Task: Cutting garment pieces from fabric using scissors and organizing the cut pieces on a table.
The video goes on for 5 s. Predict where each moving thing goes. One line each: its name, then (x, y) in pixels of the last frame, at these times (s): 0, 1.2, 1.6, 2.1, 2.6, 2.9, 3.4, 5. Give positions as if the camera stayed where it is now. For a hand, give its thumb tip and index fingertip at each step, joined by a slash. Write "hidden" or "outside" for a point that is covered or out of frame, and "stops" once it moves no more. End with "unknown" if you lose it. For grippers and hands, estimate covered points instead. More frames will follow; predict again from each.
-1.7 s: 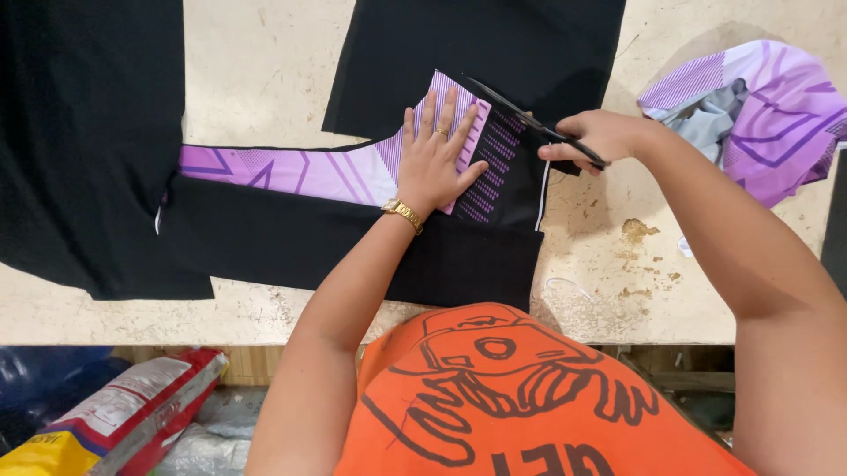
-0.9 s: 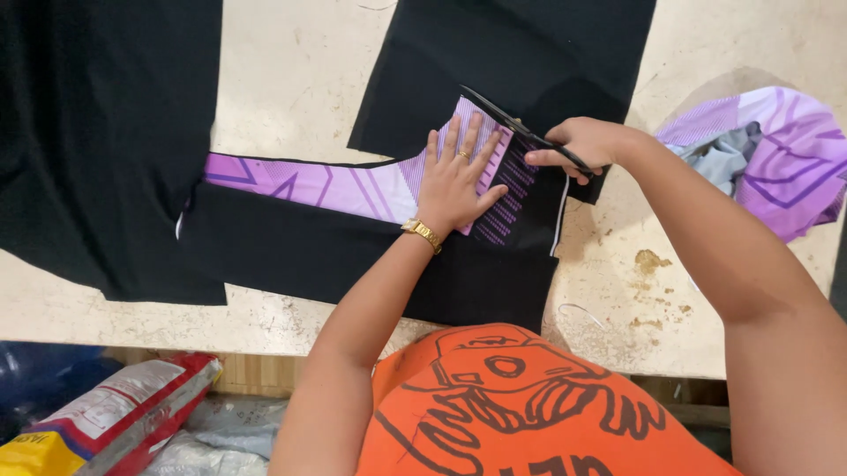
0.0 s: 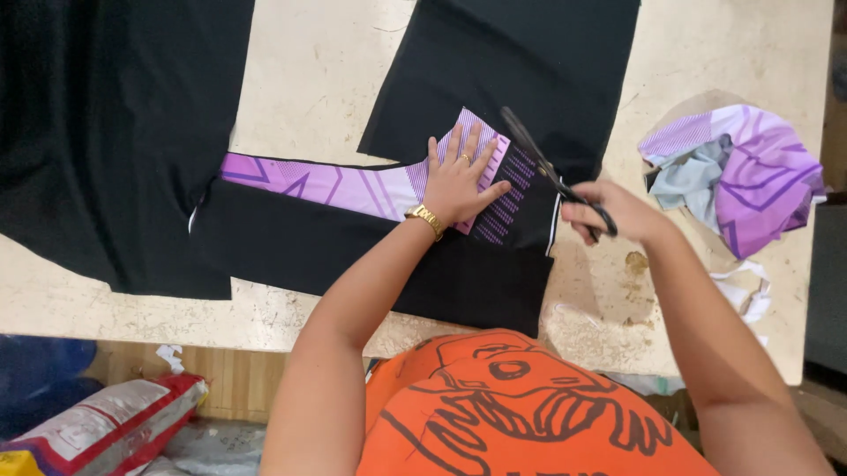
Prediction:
black tailor's scissors: (552, 173) (335, 217) (357, 190) (362, 184) (377, 172) (385, 164) (397, 156) (645, 249)
large black fabric offcut: (510, 66) (386, 100) (396, 93) (394, 94) (398, 89) (402, 89) (403, 90) (551, 98)
left hand: (512, 186)/(496, 141) (364, 133)/(373, 138) (373, 139)/(375, 137) (371, 137)/(372, 137) (369, 137)/(371, 136) (369, 138)/(369, 136) (368, 138)/(369, 137) (493, 53)/(487, 21)
right hand: (555, 210)/(575, 226) (347, 234)/(325, 248) (355, 201)/(338, 212) (356, 194)/(342, 211) (373, 179)/(359, 202) (385, 169)/(369, 195) (397, 157)/(382, 186) (621, 287)/(637, 302)

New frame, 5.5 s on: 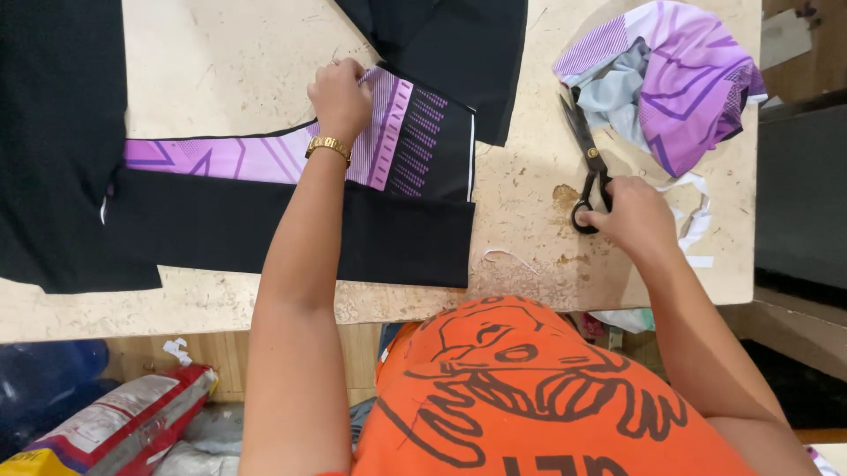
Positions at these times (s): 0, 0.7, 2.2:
layered black and purple garment panels: (324, 192) (290, 199) (327, 206)
left hand: (365, 82)/(364, 77) (345, 180)/(352, 147) (382, 249)/(351, 202)
right hand: (585, 215)/(615, 209) (430, 146)/(422, 122) (464, 137)/(473, 98)

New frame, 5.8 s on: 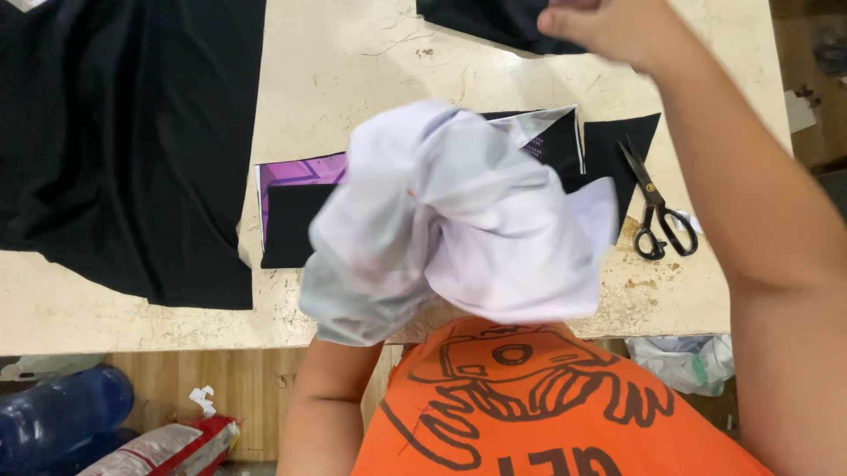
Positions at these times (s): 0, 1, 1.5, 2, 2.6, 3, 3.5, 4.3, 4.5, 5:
large black fabric offcut: (500, 20) (551, 43) (551, 43) (551, 43) hidden hidden hidden hidden hidden hidden
purple, grey and white printed fabric: (450, 218) (481, 221) (502, 178) (413, 162) (427, 210) (430, 203) (427, 197) (423, 204) (425, 203) (434, 206)
left hand: (269, 161)/(324, 148) (285, 220)/(301, 212) (266, 236)/(272, 232) (102, 249)/(82, 235) (252, 283)/(256, 277) (314, 243)/(297, 230) (298, 263)/(296, 260) (294, 220)/(282, 203) (338, 225)/(319, 202) (353, 225)/(329, 202)
right hand: (543, 22)/(551, 5) (633, 106)/(623, 93) unknown

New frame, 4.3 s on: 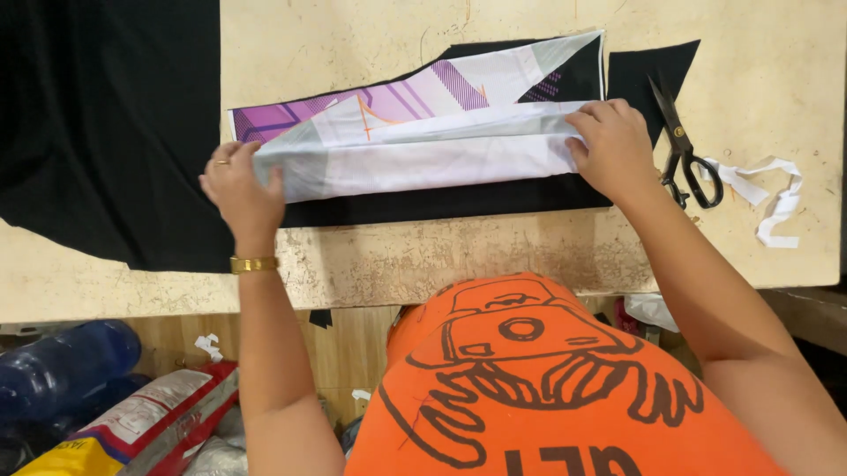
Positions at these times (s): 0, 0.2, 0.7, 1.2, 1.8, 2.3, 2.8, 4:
black tailor's scissors: (680, 139) (680, 139) (697, 125) (705, 127) stops
layered black and purple garment panels: (430, 201) (430, 201) (430, 201) (430, 201) (430, 201) (430, 201) (430, 201) (424, 153)
purple, grey and white printed fabric: (423, 152) (426, 151) (437, 155) (431, 159) (426, 156) (418, 158) (420, 158) (404, 147)
small black fabric piece: (642, 86) (642, 86) (642, 86) (652, 100) (477, 110) (482, 132) (387, 156) (459, 170)
left hand: (279, 173)/(263, 154) (329, 179)/(306, 152) (347, 179)/(318, 153) (346, 181)/(318, 154) (345, 179)/(316, 152) (349, 180)/(314, 156) (349, 181)/(315, 156) (248, 128)/(256, 123)
right hand: (571, 140)/(571, 128) (578, 132)/(575, 115) (691, 125)/(699, 120) (658, 110)/(662, 120) (503, 105)/(496, 87) (521, 149)/(500, 100) (418, 146)/(368, 101) (567, 88)/(557, 93)

